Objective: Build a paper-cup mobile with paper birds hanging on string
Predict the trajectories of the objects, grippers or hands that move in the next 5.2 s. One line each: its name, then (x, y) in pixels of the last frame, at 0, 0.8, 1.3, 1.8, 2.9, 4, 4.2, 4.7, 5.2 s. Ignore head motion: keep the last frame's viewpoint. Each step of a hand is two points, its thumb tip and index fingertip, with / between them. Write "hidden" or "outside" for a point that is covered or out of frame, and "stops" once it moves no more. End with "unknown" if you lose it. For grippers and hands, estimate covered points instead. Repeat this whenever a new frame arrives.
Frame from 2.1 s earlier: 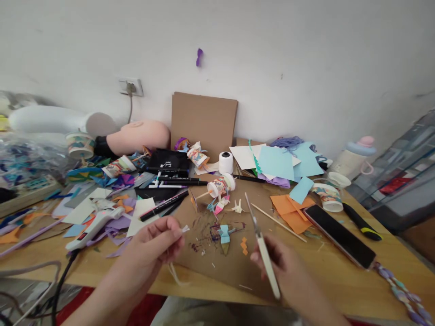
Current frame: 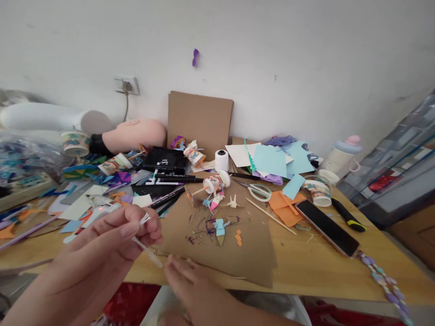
white string strands: (141, 243) (163, 235) (243, 246) (239, 240) (247, 223) (247, 226) (247, 227) (246, 227) (243, 221)
left hand: (142, 222)/(136, 230) (178, 207)/(166, 230) (248, 245)/(237, 254) (212, 247)/(205, 259) (240, 259)/(246, 260) (204, 193)/(211, 192) (206, 193)/(213, 192) (207, 193)/(214, 193) (210, 194)/(217, 196)

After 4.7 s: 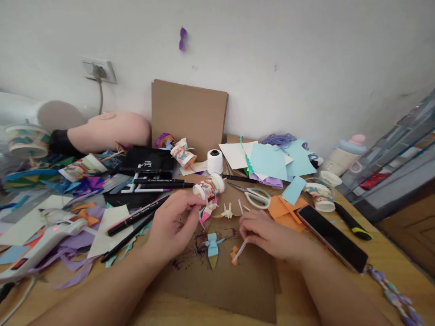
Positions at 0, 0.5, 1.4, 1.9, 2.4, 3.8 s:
white string strands: (243, 243) (240, 235) (240, 237) (254, 233) (259, 238) (249, 240)
left hand: (196, 207)/(205, 206) (199, 208)/(208, 210) (250, 283)/(244, 242) (252, 286)/(240, 246) (245, 261)/(244, 227) (206, 246)/(209, 245)
right hand: (244, 237)/(247, 244) (248, 232)/(244, 238) (246, 234)/(243, 232) (281, 188)/(295, 189) (268, 202)/(279, 201) (249, 209)/(247, 214)

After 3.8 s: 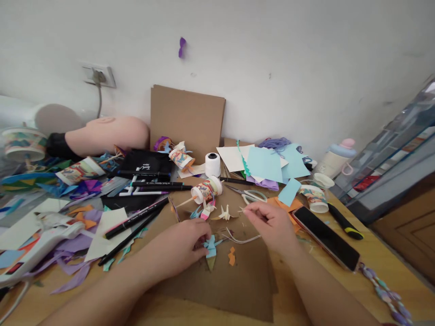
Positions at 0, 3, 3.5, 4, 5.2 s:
light blue paper bird: (210, 246) (201, 264) (201, 264) (201, 264) hidden
white hot glue gun: (46, 242) (7, 246) (46, 286) (105, 323) (203, 245)
left hand: (204, 248)/(207, 246) (19, 247)/(3, 254) (43, 301)/(54, 281) (97, 316)/(111, 302) (202, 268)/(206, 244)
right hand: (246, 210)/(244, 215) (244, 223)/(240, 223) (197, 240)/(191, 215) (153, 288)/(145, 272) (211, 275)/(203, 238)

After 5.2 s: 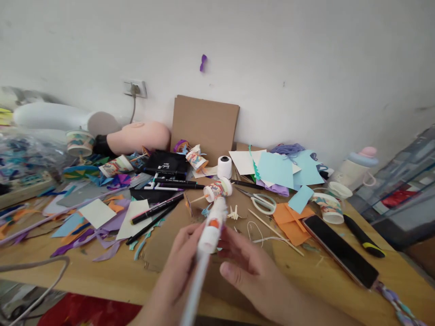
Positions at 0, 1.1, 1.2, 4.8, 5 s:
light blue paper bird: hidden (229, 224) (233, 219) (218, 198) (218, 198)
white hot glue gun: (213, 231) (278, 203) (277, 202) hidden (263, 236)
left hand: (210, 253)/(215, 235) (223, 217)/(225, 225) (226, 212)/(229, 219) (213, 212)/(219, 200) (213, 211)/(219, 200)
right hand: (218, 261)/(212, 230) (266, 207)/(263, 213) (264, 203)/(261, 206) unknown

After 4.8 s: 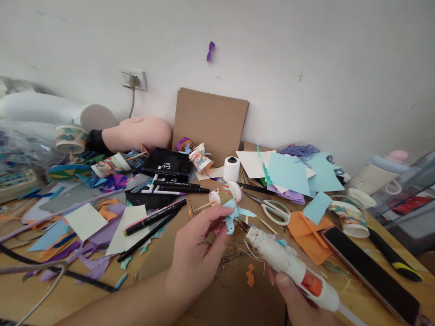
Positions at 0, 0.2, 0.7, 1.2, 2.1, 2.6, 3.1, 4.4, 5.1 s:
light blue paper bird: (233, 215) (233, 215) (233, 216) (233, 215) (232, 215) (232, 215) (233, 215) (222, 200) (203, 180)
white hot glue gun: hidden (290, 265) (292, 266) hidden hidden (293, 265) (292, 265) (295, 238) (249, 271)
left hand: (223, 227)/(232, 214) (223, 227)/(232, 214) (223, 227)/(233, 214) (224, 227)/(233, 215) (222, 227)/(232, 214) (223, 226)/(233, 214) (223, 227)/(232, 214) (221, 205)/(219, 198) (204, 187)/(199, 179)

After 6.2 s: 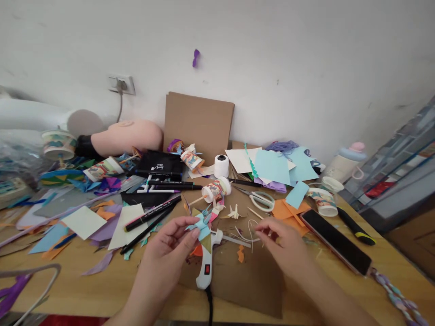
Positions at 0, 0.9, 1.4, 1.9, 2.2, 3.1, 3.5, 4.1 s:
white string strands: (250, 237) (243, 232) (256, 228) (250, 221) (250, 219) (244, 218) stops
light blue paper bird: (202, 225) (228, 210) (231, 215) (236, 226) (237, 226) (235, 232) stops
left hand: (206, 227)/(199, 223) (230, 213)/(228, 208) (231, 217)/(233, 212) (236, 224)/(238, 218) (241, 225)/(236, 222) (242, 225)/(233, 226) stops
right hand: (254, 239)/(250, 242) (252, 242)/(253, 246) (265, 199)/(266, 203) (250, 213)/(246, 219) (250, 213)/(246, 220) (248, 220)/(244, 226) stops

